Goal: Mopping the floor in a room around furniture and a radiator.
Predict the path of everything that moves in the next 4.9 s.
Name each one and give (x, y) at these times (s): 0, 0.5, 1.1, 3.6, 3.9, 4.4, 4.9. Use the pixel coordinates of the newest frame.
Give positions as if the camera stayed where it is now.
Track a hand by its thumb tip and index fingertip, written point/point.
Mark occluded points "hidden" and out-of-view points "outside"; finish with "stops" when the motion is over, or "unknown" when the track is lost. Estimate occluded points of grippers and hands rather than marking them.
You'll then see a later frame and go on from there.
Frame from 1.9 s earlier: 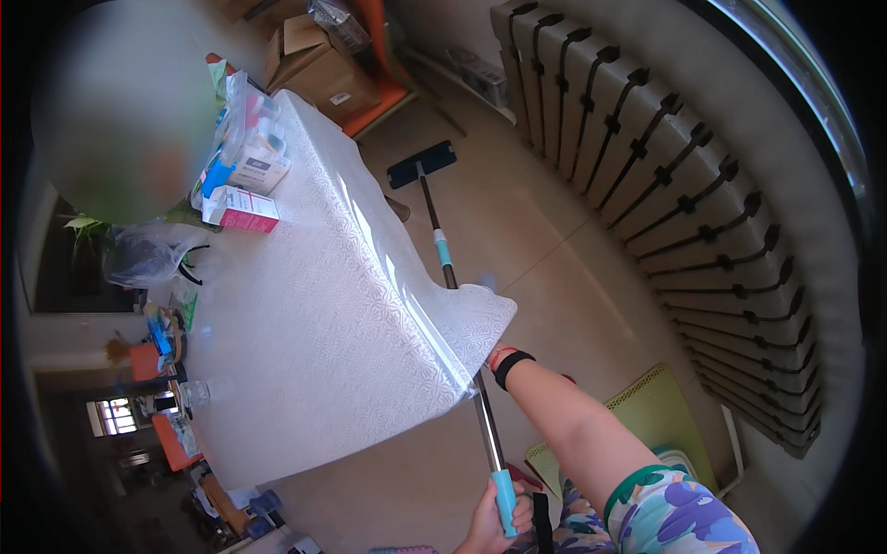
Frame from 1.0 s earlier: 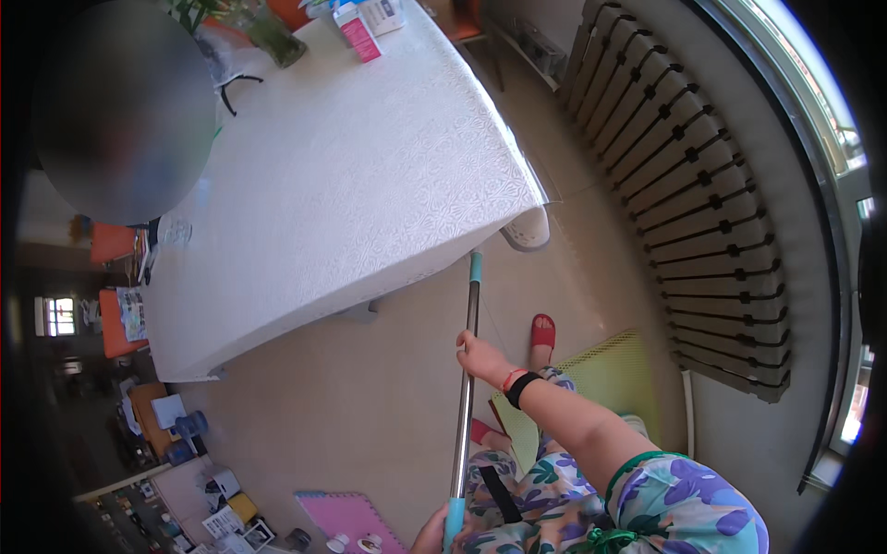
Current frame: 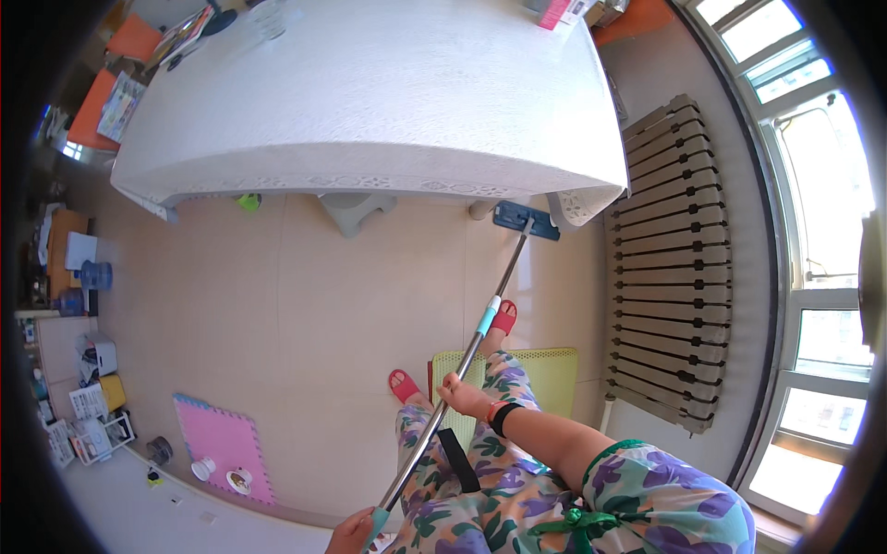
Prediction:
flat mop with blue head and steel pole: (488, 319) (364, 374) (430, 317) (440, 325) (475, 298) (367, 341) (265, 349)
left hand: (366, 518)/(373, 508) (197, 553)/(200, 550) (224, 486)/(226, 492) (256, 431)/(248, 420) (318, 427)/(325, 404) (223, 467)/(226, 449) (170, 488)/(171, 481)
right hand: (439, 387)/(447, 383) (301, 437)/(309, 437) (377, 392)/(361, 373) (391, 350)/(397, 341) (452, 321)/(455, 313) (342, 371)/(347, 369) (237, 397)/(247, 396)

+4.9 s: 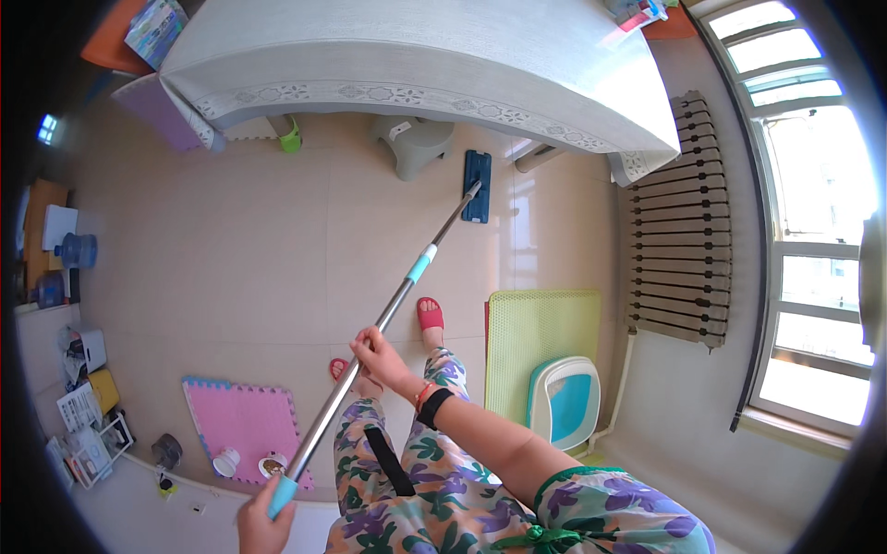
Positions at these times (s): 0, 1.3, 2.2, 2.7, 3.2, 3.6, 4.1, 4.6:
flat mop with blue head and steel pole: (420, 266) (424, 229) (252, 354) (473, 274) (528, 257) (400, 254) (204, 256) (291, 262)
left hand: (281, 497)/(276, 485) (343, 460)/(336, 438) outside/(159, 553) (287, 445)/(290, 434) (367, 382)/(365, 360) (173, 337)/(178, 319) (31, 274)/(33, 274) (83, 331)/(92, 315)
right hand: (352, 341)/(359, 340) (388, 298)/(394, 291) (200, 436)/(213, 436) (397, 339)/(394, 328) (467, 288)/(478, 283) (330, 280)/(349, 281) (131, 263)/(147, 271) (236, 276)/(247, 280)

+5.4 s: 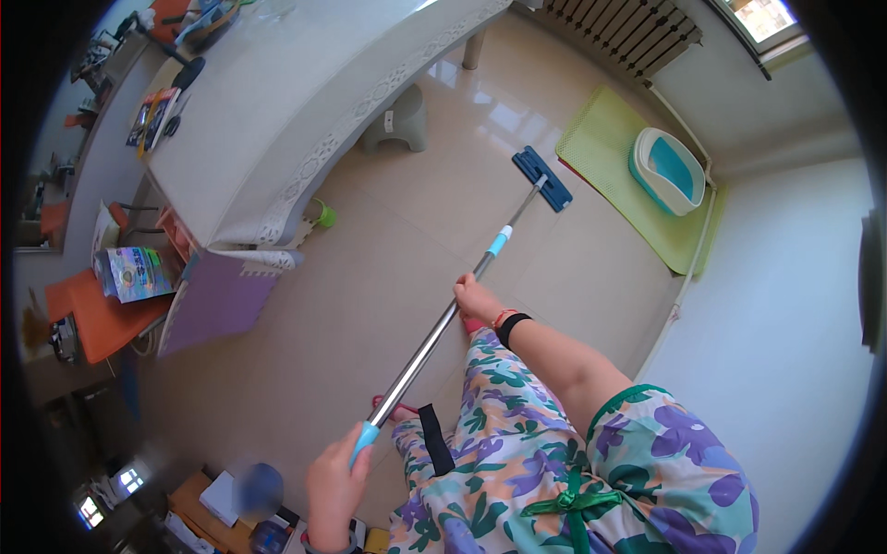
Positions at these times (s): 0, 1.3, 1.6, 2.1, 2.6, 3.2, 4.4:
flat mop with blue head and steel pole: (499, 242) (425, 297) (482, 283) (325, 389) (383, 345) (510, 350) (463, 180)
left hand: (366, 453)/(355, 432) (288, 470)/(290, 472) (348, 441)/(342, 443) (213, 519)/(211, 514) (237, 478)/(238, 481) (315, 448)/(309, 434) (354, 351)/(349, 327)
right hand: (456, 289)/(457, 288) (376, 349)/(381, 344) (441, 316)/(442, 315) (269, 432)/(280, 430) (323, 390)/(322, 385) (425, 361)/(435, 355) (390, 257)/(419, 246)

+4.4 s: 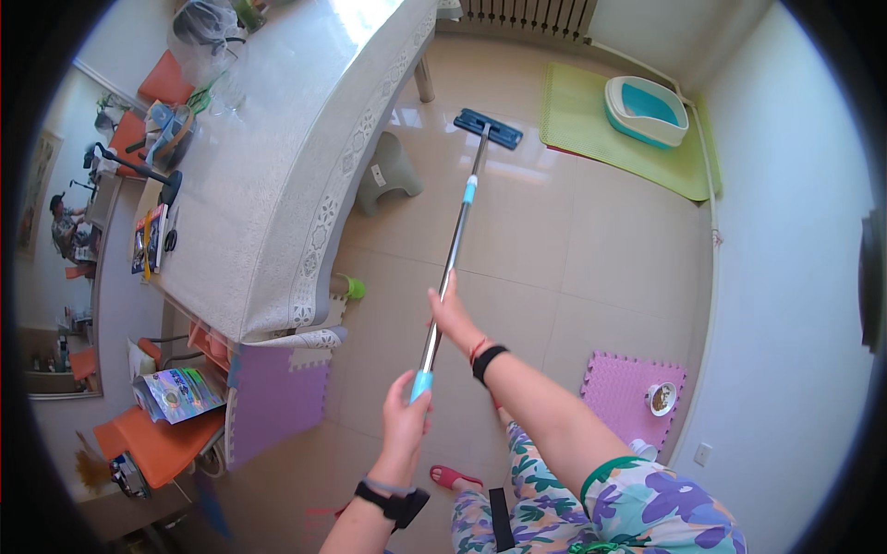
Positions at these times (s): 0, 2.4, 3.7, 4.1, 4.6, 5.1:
flat mop with blue head and steel pole: (468, 193) (365, 304) (402, 159) (424, 153) (408, 135) (382, 261)
left hand: (429, 400)/(415, 379) (413, 551)/(392, 543) (436, 365)/(412, 356) (442, 352)/(418, 340) (423, 286)/(413, 283) (440, 475)/(437, 461)
right hand: (430, 297)/(454, 276) (365, 401)/(372, 401) (395, 292)/(410, 276) (407, 283)/(424, 269) (402, 230)/(411, 210) (399, 372)/(403, 367)

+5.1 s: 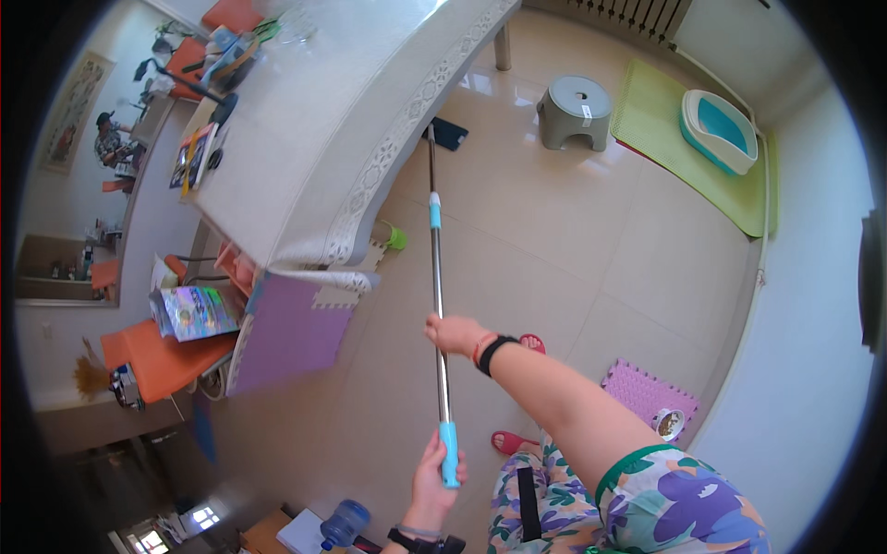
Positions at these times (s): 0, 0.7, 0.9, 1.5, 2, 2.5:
flat mop with blue head and steel pole: (435, 213) (441, 339) (455, 222) (439, 143) (416, 288) (459, 371)
left hand: (441, 446)/(441, 431) outside (417, 466)/(421, 456) (444, 333)/(443, 327) (460, 514)/(469, 511) outside
right hand: (427, 331)/(432, 326) (405, 481)/(417, 478) (428, 360)/(433, 351) (437, 231)/(431, 225) (433, 413)/(440, 412) (449, 512)/(459, 505)

